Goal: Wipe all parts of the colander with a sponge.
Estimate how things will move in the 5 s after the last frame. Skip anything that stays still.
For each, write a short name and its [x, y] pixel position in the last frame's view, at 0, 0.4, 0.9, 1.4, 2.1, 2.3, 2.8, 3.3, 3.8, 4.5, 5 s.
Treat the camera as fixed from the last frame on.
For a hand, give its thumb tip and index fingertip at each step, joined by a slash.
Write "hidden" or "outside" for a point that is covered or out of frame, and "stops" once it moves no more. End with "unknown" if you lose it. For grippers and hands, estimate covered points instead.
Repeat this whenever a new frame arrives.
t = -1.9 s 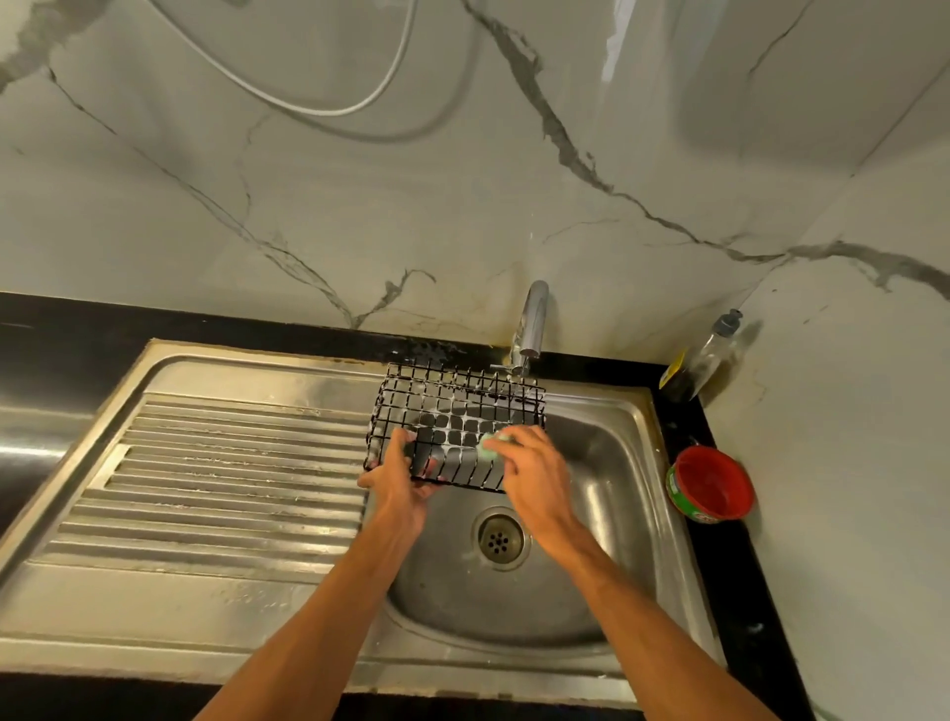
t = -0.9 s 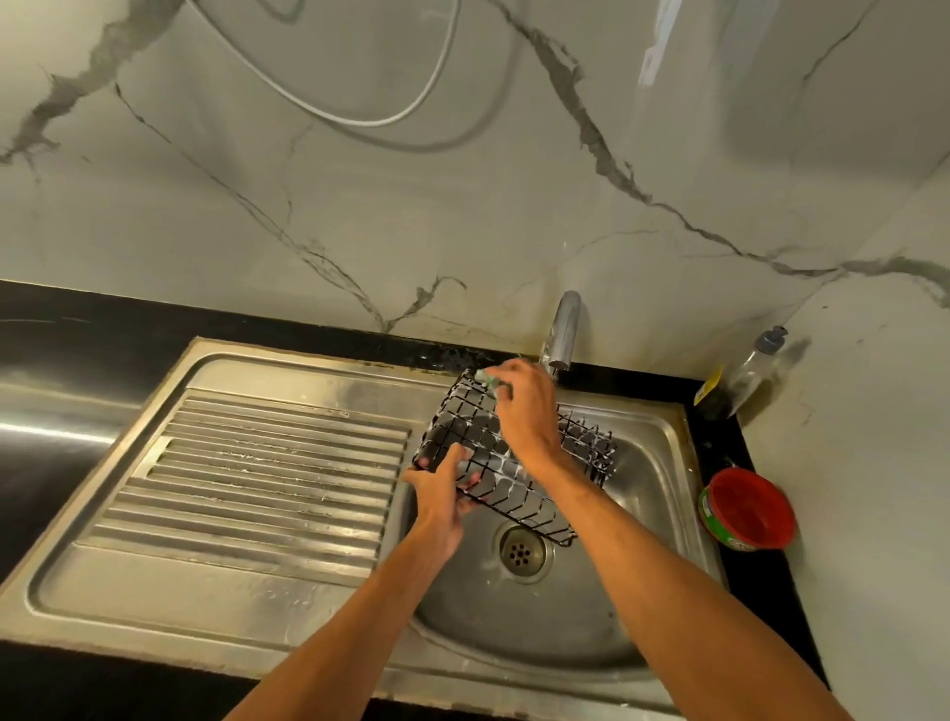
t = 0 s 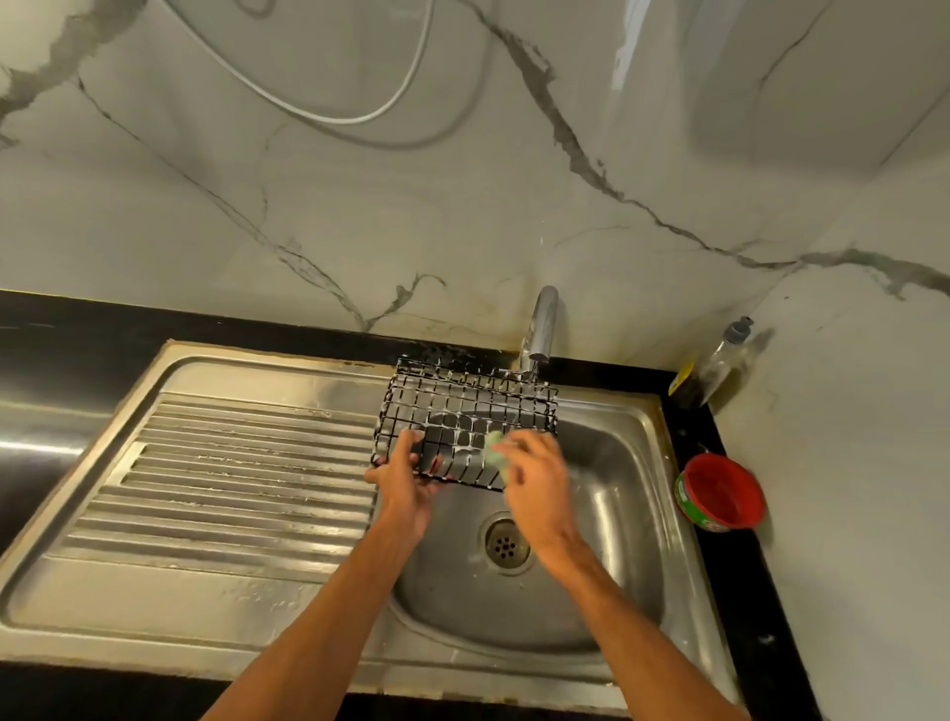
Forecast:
black wire basket colander: [466, 425] [458, 445] [514, 496] [512, 493] [517, 485] [538, 468] [539, 465] [541, 480] [531, 478] [514, 456] [503, 428]
green sponge: [496, 447] [588, 478] [599, 497] [603, 518] [534, 454] [530, 427] [525, 416] [476, 416] [521, 408] [490, 450] [511, 443]
left hand: [428, 434]/[422, 444] [444, 466]/[388, 437] [502, 553]/[500, 472] [480, 527]/[423, 474] [493, 486]/[453, 424] [508, 474]/[464, 413] [507, 470]/[469, 405] [501, 486]/[472, 418] [497, 482]/[460, 411] [497, 444]/[437, 391] [494, 421]/[425, 379]
right hand: [513, 464]/[492, 443] [595, 481]/[586, 449] [561, 456]/[565, 478] [579, 501]/[571, 493] [540, 466]/[535, 427] [518, 448]/[526, 415] [532, 415]/[522, 403] [481, 427]/[473, 413] [529, 428]/[516, 410] [496, 464]/[484, 456] [527, 457]/[515, 451]

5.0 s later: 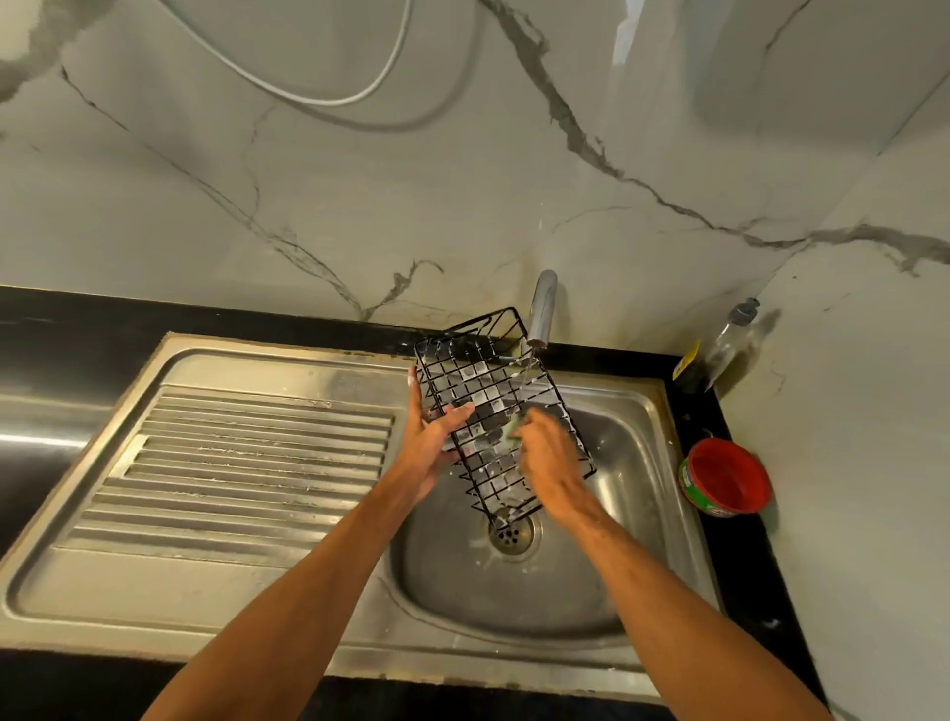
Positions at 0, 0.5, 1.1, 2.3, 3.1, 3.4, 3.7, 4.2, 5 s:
black wire basket colander: [500, 416] [492, 407] [489, 392] [466, 387] [485, 416] [503, 430] [506, 429] [517, 416] [541, 418]
green sponge: [511, 431] [505, 468] [500, 485] [497, 459] [563, 463] [589, 457] [623, 428] [517, 439] [497, 460]
left hand: [490, 410]/[422, 369] [481, 412]/[409, 363] [482, 412]/[406, 341] [467, 398]/[393, 326] [436, 418]/[447, 436] [445, 434]/[425, 420] [443, 421]/[432, 387] [457, 402]/[437, 371] [482, 406]/[469, 374]
right hand: [526, 445]/[514, 440] [513, 468]/[507, 472] [499, 471]/[485, 471] [502, 452]/[494, 452] [551, 445]/[562, 424] [576, 434]/[578, 407] [595, 419]/[616, 417] [524, 450]/[516, 416] [484, 455]/[485, 448]

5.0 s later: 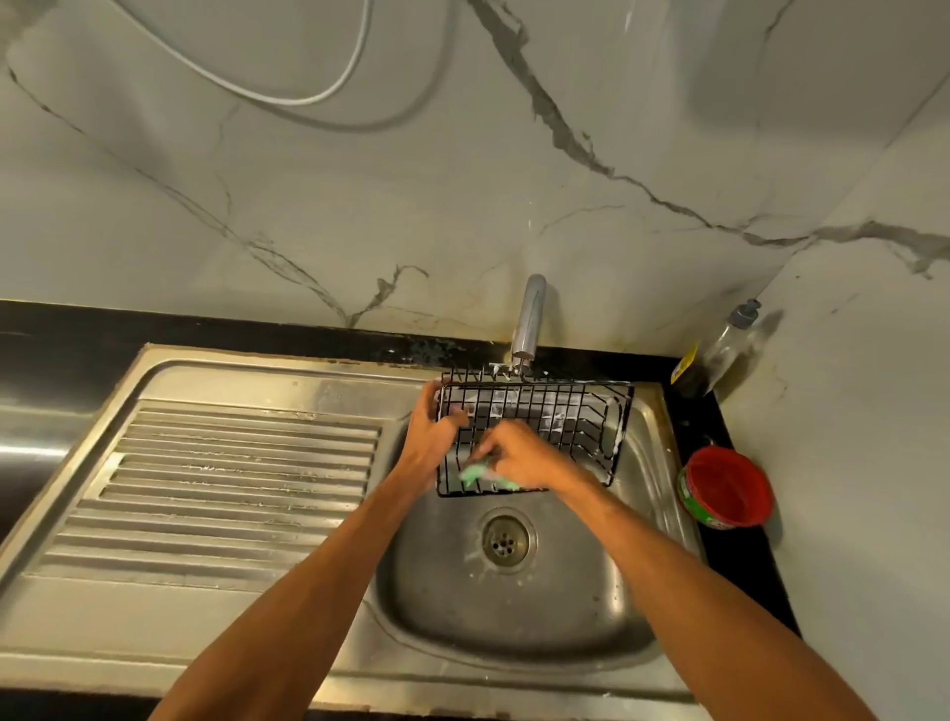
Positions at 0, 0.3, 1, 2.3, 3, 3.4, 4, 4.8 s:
black wire basket colander: [531, 431] [545, 415] [521, 423] [471, 431] [487, 463] [479, 428] [489, 416] [484, 400]
green sponge: [485, 476] [478, 472] [500, 456] [542, 488] [535, 453] [507, 448] [499, 461] [489, 477]
left hand: [469, 419]/[456, 385] [483, 421]/[473, 391] [461, 404]/[443, 372] [416, 456]/[397, 433] [465, 451]/[447, 419] [455, 439]/[436, 395] [465, 428]/[443, 390] [465, 419]/[441, 384]
right hand: [472, 470]/[474, 462] [478, 473]/[476, 465] [507, 454]/[496, 449] [539, 470]/[544, 466] [528, 451]/[521, 426] [519, 482]/[503, 428] [517, 465]/[509, 470] [487, 466]/[479, 464]

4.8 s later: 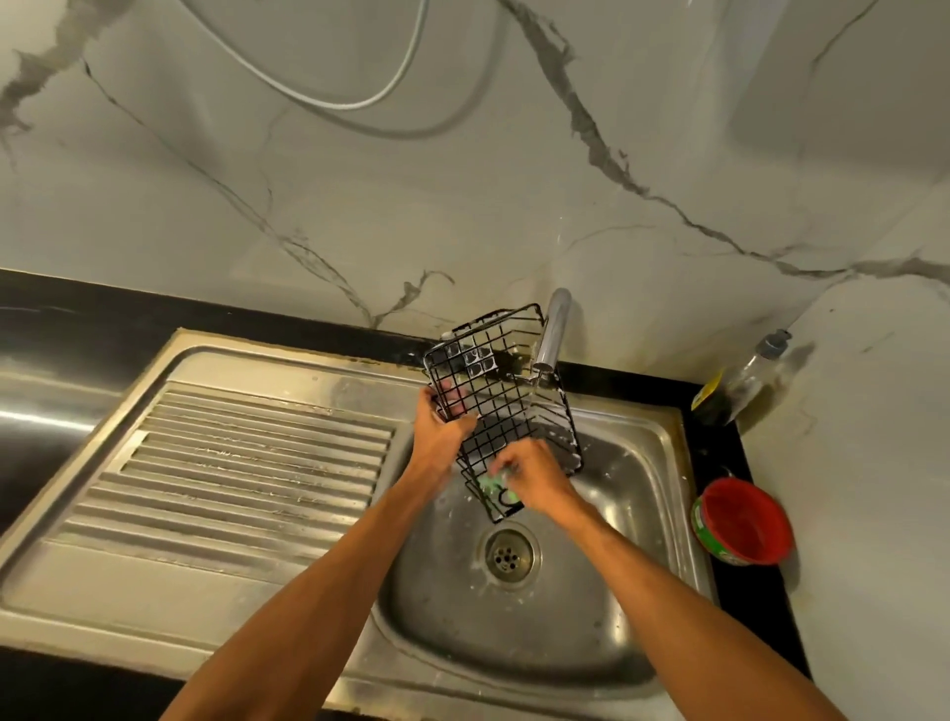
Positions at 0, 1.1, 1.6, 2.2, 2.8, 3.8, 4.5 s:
black wire basket colander: [500, 409] [505, 419] [500, 425] [502, 449] [508, 436] [483, 432] [491, 480]
green sponge: [499, 488] hidden [525, 469] [523, 484] [529, 487] [558, 491] [575, 499]
left hand: [480, 426]/[459, 389] [483, 428]/[461, 392] [476, 443]/[457, 408] [476, 449]/[459, 415] [480, 437]/[462, 402] [454, 450]/[438, 421] [412, 463]/[417, 457]
right hand: [498, 476]/[489, 473] [527, 478]/[515, 474] [535, 479]/[530, 478] [544, 486]/[538, 491] [546, 496]/[533, 487] [556, 491]/[545, 487] [571, 487]/[563, 479]

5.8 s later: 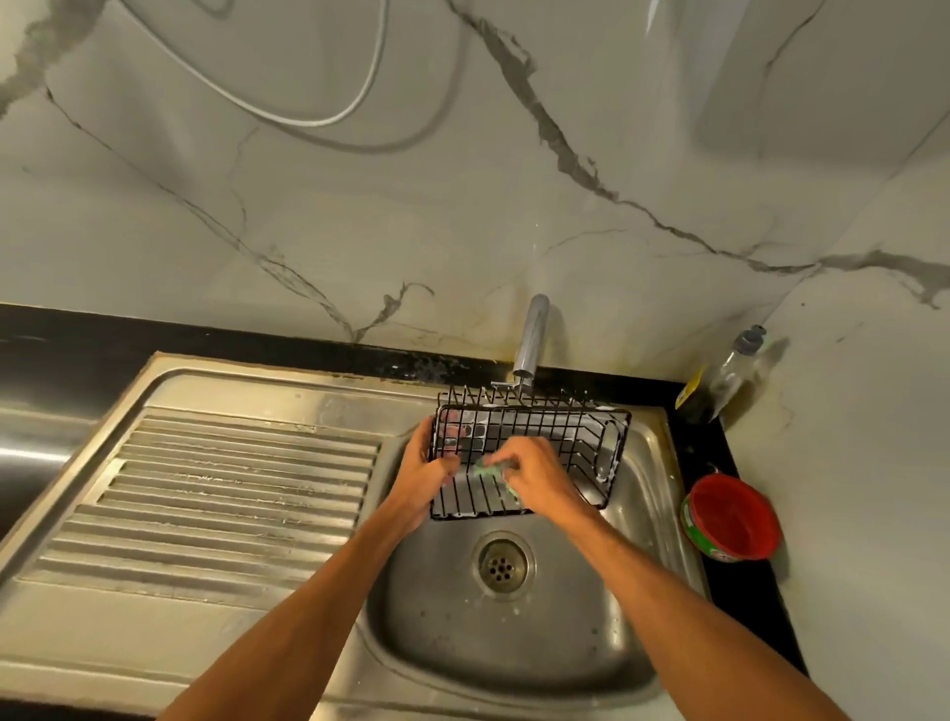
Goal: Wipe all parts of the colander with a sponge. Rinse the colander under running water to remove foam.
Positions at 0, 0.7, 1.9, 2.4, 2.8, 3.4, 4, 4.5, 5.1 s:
black wire basket colander: [527, 453] [536, 449] [495, 447] [500, 445] [506, 454] [553, 485] [594, 489] [525, 480] [500, 451]
green sponge: [491, 471] [524, 465] [542, 479] [473, 499] [453, 491] [605, 512] [731, 529] stops
left hand: [466, 465]/[461, 423] [468, 457]/[464, 418] [429, 453]/[416, 414] [435, 462]/[425, 417] [443, 472]/[427, 426] [513, 497]/[492, 449] [564, 505]/[523, 451] [532, 548]/[468, 457] [458, 420]/[441, 434]
right hand: [502, 472]/[488, 465] [527, 468]/[517, 459] [555, 483]/[549, 480] [489, 504]/[470, 492] [471, 499]/[450, 490] [622, 530]/[622, 498] [750, 538]/[748, 514] [568, 466]/[541, 459] [507, 439]/[497, 423]

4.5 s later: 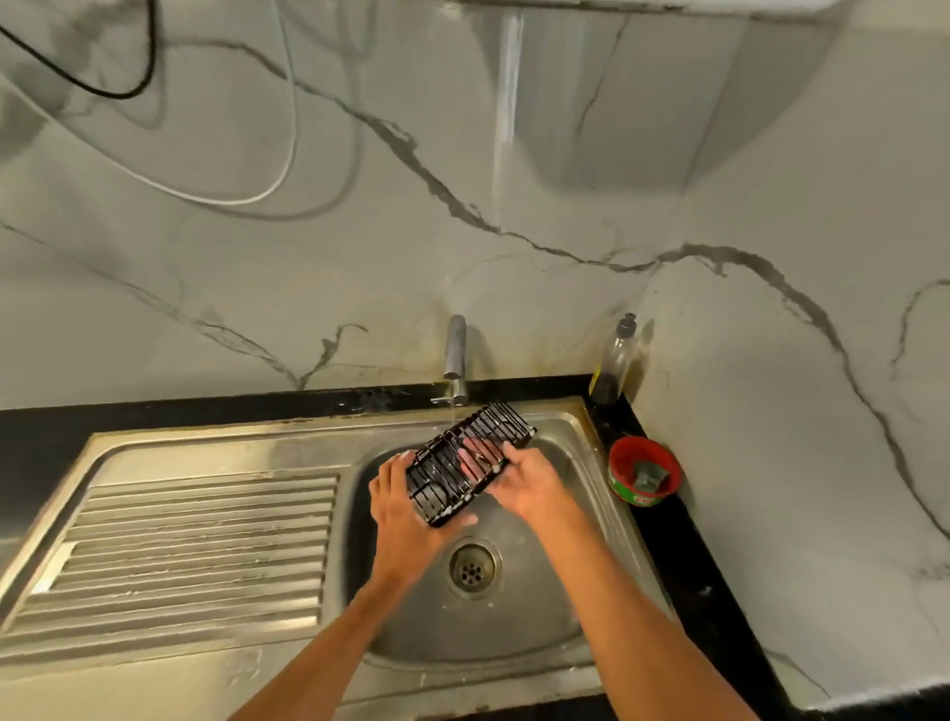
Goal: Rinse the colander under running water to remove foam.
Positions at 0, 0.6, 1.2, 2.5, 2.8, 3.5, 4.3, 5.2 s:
black wire basket colander: [468, 462] [444, 447] [465, 433] [415, 450] [417, 449] [424, 446] [463, 424] [482, 456]
left hand: [481, 512]/[417, 454] [403, 423]/[392, 446] [433, 404]/[409, 422] [384, 422]/[368, 442] [381, 423]/[362, 447] [380, 422]/[369, 449] [430, 403]/[403, 424] [438, 425]/[409, 409]
right hand: [501, 445]/[479, 445] [448, 435]/[438, 425] [463, 405]/[482, 385] [440, 408]/[450, 382] [440, 410]/[444, 387] [438, 422]/[450, 397] [454, 420]/[463, 394] [491, 443]/[479, 412]

